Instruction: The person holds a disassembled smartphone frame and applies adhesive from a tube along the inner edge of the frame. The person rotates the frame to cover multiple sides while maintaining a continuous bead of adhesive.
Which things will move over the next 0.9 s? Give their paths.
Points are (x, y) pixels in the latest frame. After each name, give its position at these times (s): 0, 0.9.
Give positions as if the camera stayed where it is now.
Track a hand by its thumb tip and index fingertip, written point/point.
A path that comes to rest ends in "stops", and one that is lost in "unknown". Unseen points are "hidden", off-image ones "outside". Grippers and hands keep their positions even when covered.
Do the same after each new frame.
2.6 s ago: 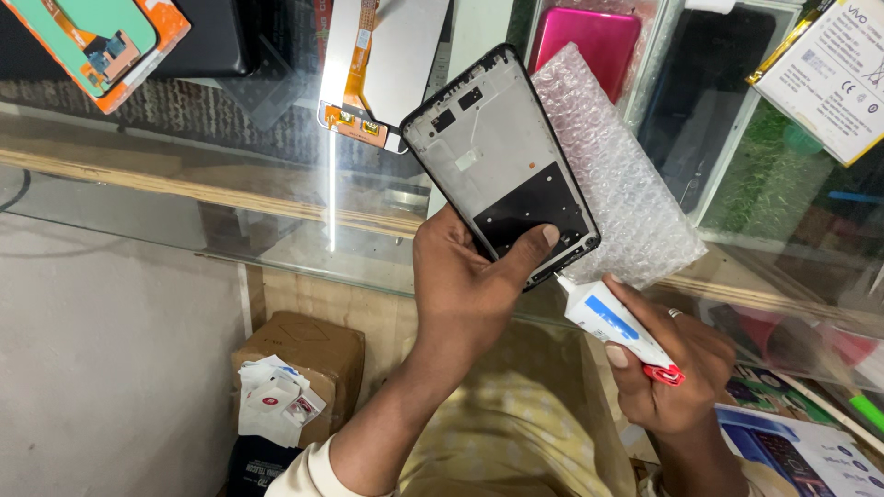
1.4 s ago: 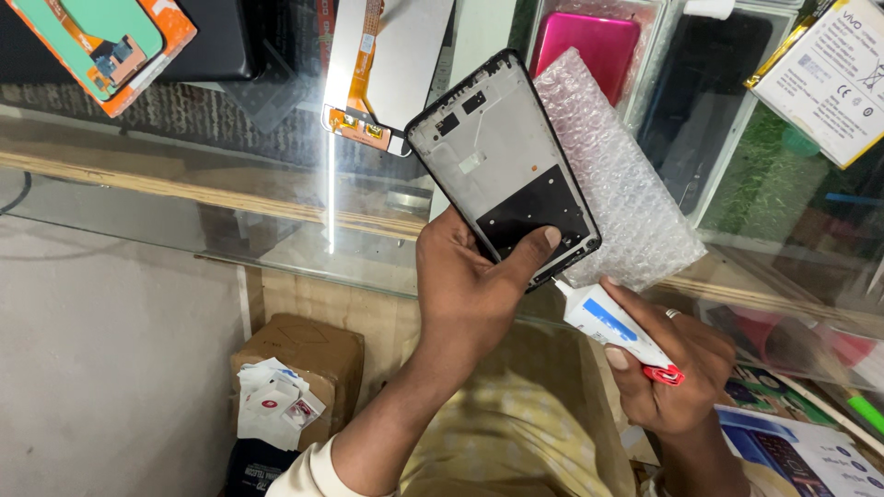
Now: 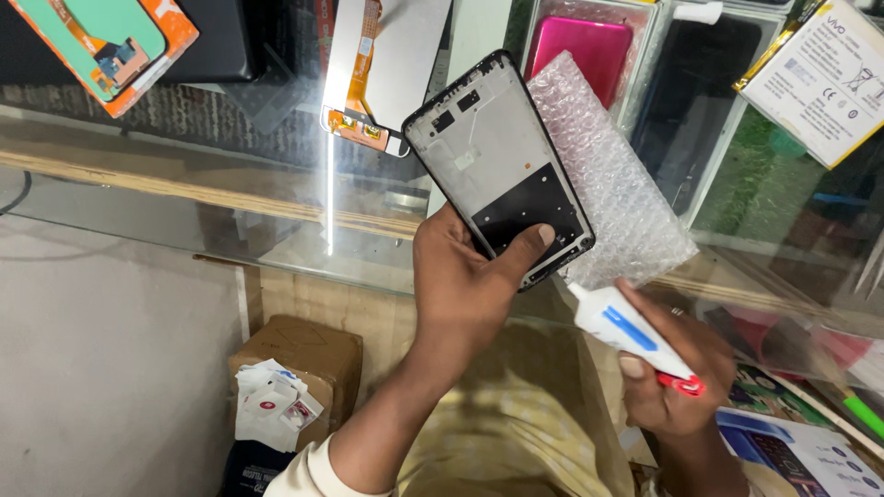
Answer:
black and silver smartphone frame: (499, 170) (560, 170)
white adhesive tube with red end: (633, 334) outside
left hand: (544, 230)/(534, 211) (578, 224)/(553, 195)
right hand: (629, 347)/(641, 289) outside

